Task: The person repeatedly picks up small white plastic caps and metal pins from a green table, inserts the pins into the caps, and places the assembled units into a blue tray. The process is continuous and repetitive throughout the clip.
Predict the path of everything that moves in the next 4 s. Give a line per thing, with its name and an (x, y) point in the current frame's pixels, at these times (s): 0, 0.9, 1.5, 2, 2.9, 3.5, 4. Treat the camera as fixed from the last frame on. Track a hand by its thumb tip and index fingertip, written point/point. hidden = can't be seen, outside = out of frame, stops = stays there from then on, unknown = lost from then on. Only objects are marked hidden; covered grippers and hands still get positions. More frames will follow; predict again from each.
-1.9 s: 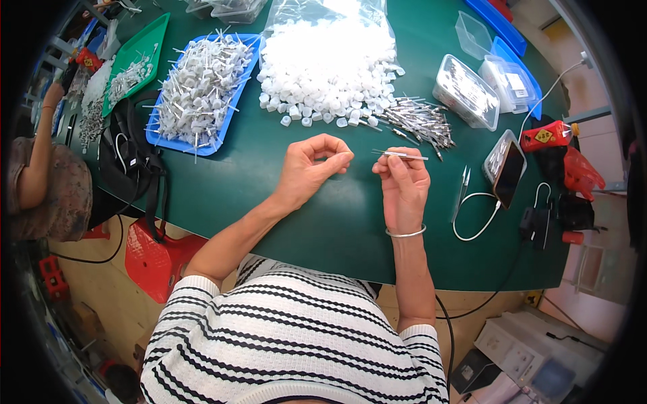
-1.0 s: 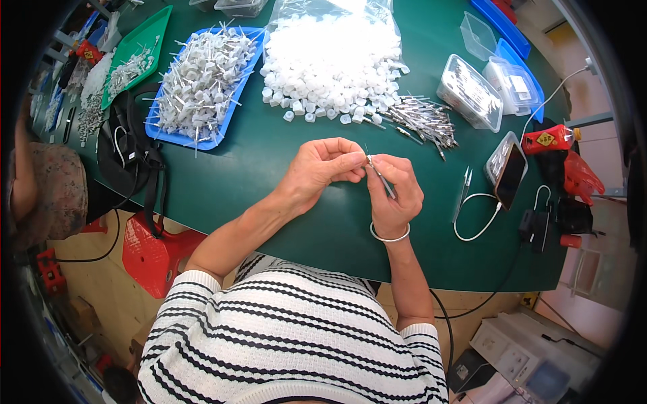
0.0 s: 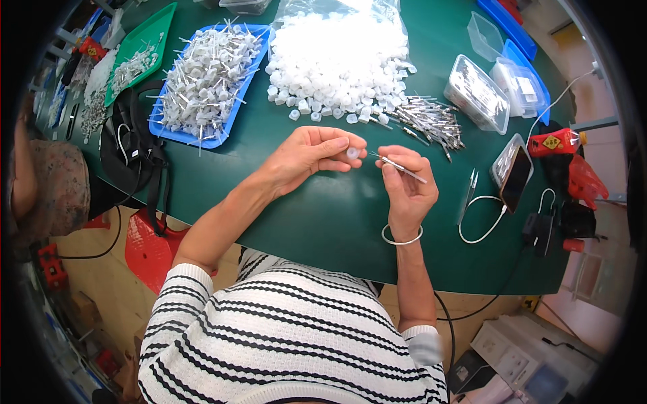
thin metal pin: (400, 168) (388, 164) (385, 166) stops
left hand: (347, 141)/(357, 146) (351, 152)/(360, 145) stops
right hand: (385, 164)/(391, 155) (373, 162)/(377, 154) (370, 165)/(375, 157) stops

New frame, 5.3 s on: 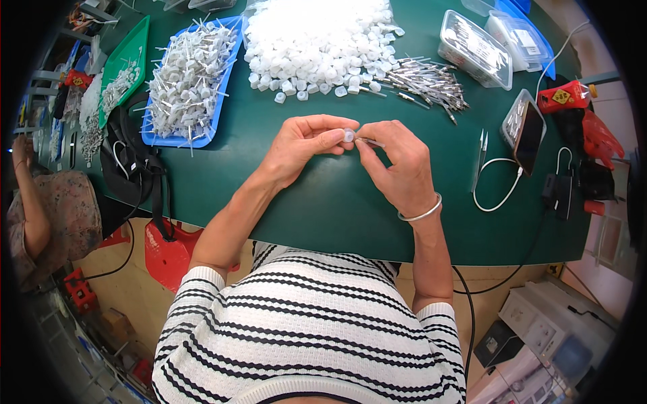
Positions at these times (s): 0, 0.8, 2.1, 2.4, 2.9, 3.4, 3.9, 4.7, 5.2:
small white plastic cap: (349, 135) (348, 136) (348, 131) (346, 130) (349, 132) (351, 132) (354, 138) (361, 141) (358, 147)
left hand: (342, 132)/(352, 126) (342, 133)/(352, 128) (341, 134)/(347, 120) (344, 138)/(347, 118) (342, 139)/(347, 126) (344, 143)/(345, 129) (348, 148)/(351, 134) (345, 147)/(355, 131) (338, 147)/(344, 137)
right hand: (364, 145)/(364, 135) (364, 146)/(363, 138) (361, 137)/(359, 133) (360, 142)/(360, 139) (357, 140)/(360, 140) (357, 140)/(362, 139) (358, 142)/(358, 143) (365, 144)/(355, 148) (365, 148)/(353, 153)

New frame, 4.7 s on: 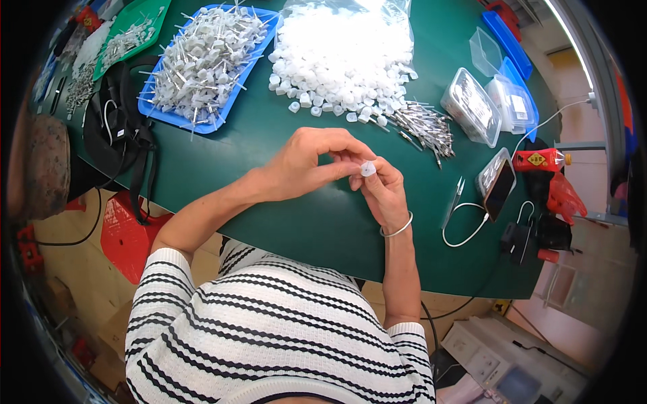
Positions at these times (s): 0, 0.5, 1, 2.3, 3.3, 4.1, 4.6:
small white plastic cap: (368, 169) (363, 174) (364, 177) (352, 169) (341, 151) (343, 157) (344, 158)
metal tweezers with white tips: (454, 201) (454, 201) (454, 201) (454, 201) (406, 174) (365, 172) (366, 173)
left hand: (356, 172)/(368, 160) (348, 170)/(358, 163) (354, 173)/(356, 169) (346, 179)/(356, 165) (337, 160)/(341, 144) (338, 165)/(345, 149) (338, 165)/(347, 150)
right hand: (369, 172)/(357, 173) (368, 176)/(354, 177) (366, 181)/(354, 182) (348, 177)/(344, 171) (406, 169)/(404, 163) (355, 164)/(358, 164) (354, 165)/(353, 166)

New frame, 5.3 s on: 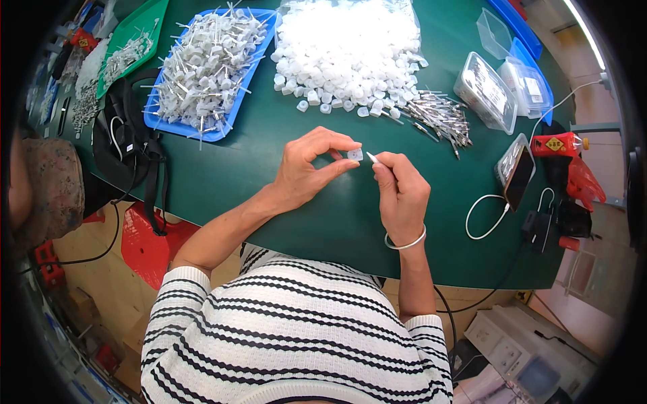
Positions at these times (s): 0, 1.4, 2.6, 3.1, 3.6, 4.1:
small white plastic cap: (355, 155) (354, 157) (353, 159) (353, 159) (359, 161) (357, 126)
metal tweezers with white tips: (385, 169) (374, 171) (374, 170) (377, 175) (387, 175) (398, 175)
left hand: (349, 164)/(355, 146) (348, 164)/(354, 147) (348, 168)/(352, 150) (349, 169)/(353, 152) (357, 169)/(360, 152) (344, 126)/(360, 125)
right hand: (374, 166)/(378, 161) (363, 169)/(369, 164) (364, 168)/(369, 165) (364, 168)/(362, 169) (378, 168)/(372, 171) (364, 157)/(372, 144)

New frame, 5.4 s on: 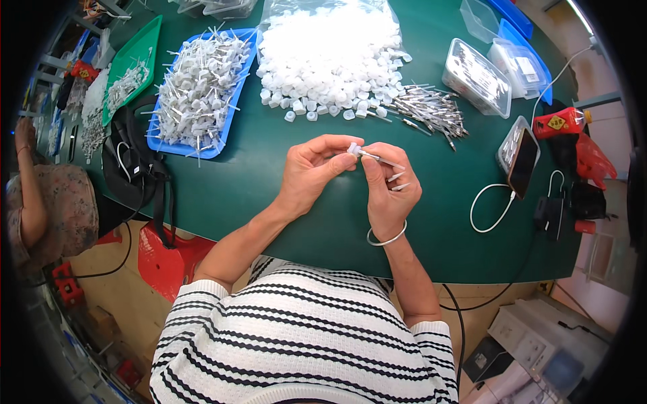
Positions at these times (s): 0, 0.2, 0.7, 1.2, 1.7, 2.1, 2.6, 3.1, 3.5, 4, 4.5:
left hand: (351, 157)/(357, 141) (352, 156)/(357, 140) (350, 156)/(359, 141) (351, 159)/(357, 140) (350, 161)/(353, 140) (350, 164)/(351, 143) (351, 164)/(351, 147) (354, 164)/(353, 150) (352, 164)/(350, 150) (353, 172)/(357, 150) (355, 170)/(359, 155)
right hand: (365, 157)/(370, 152) (366, 158)/(370, 152) (367, 158)/(372, 153) (370, 162)/(373, 152) (366, 163)/(370, 154) (365, 162)/(366, 155) (364, 163)/(365, 156) (365, 164)/(364, 158) (359, 163)/(361, 154) (366, 162)/(363, 152) (360, 165)/(355, 160)

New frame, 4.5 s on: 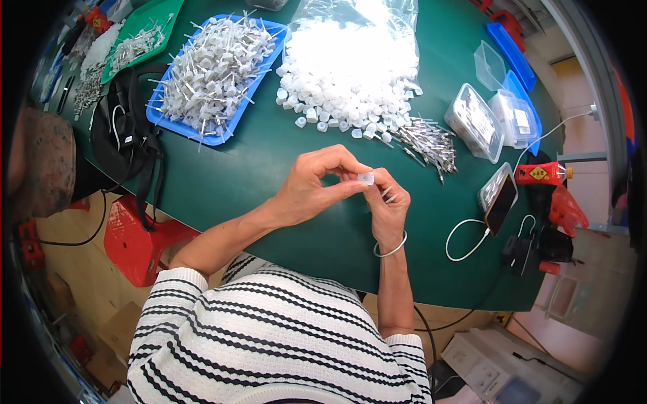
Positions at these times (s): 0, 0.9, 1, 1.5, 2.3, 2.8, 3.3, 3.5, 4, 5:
small white plastic cap: (366, 178) (361, 187) (358, 186) (353, 175) hidden hidden hidden hidden hidden hidden
metal tweezers with white tips: (388, 196) (377, 199) (378, 199) (385, 199) (415, 160) (380, 206) (413, 212) (423, 199) (416, 188) (411, 191)
thin metal pin: hidden hidden hidden hidden hidden (363, 196) (399, 184) (416, 179) (401, 167) (395, 172)
small white plastic cap: hidden hidden hidden hidden hidden hidden hidden hidden (343, 175) (365, 170)
left hand: (359, 187)/(367, 174) (360, 191)/(360, 182) (356, 185)/(355, 177) (346, 182)/(351, 168) (225, 64)/(223, 38) (359, 185)/(357, 184) (371, 153)/(374, 147) (366, 126)/(374, 119) (332, 182)/(339, 180) (360, 169)/(367, 161)
right hand: (362, 183)/(358, 177) (370, 179)/(376, 187) (368, 178)/(371, 184) (367, 179)/(367, 165) (414, 158)/(418, 154) (363, 200)/(364, 194) (392, 184)/(399, 178) (412, 176)/(412, 172) (398, 167)/(395, 162) (393, 173)/(390, 169)

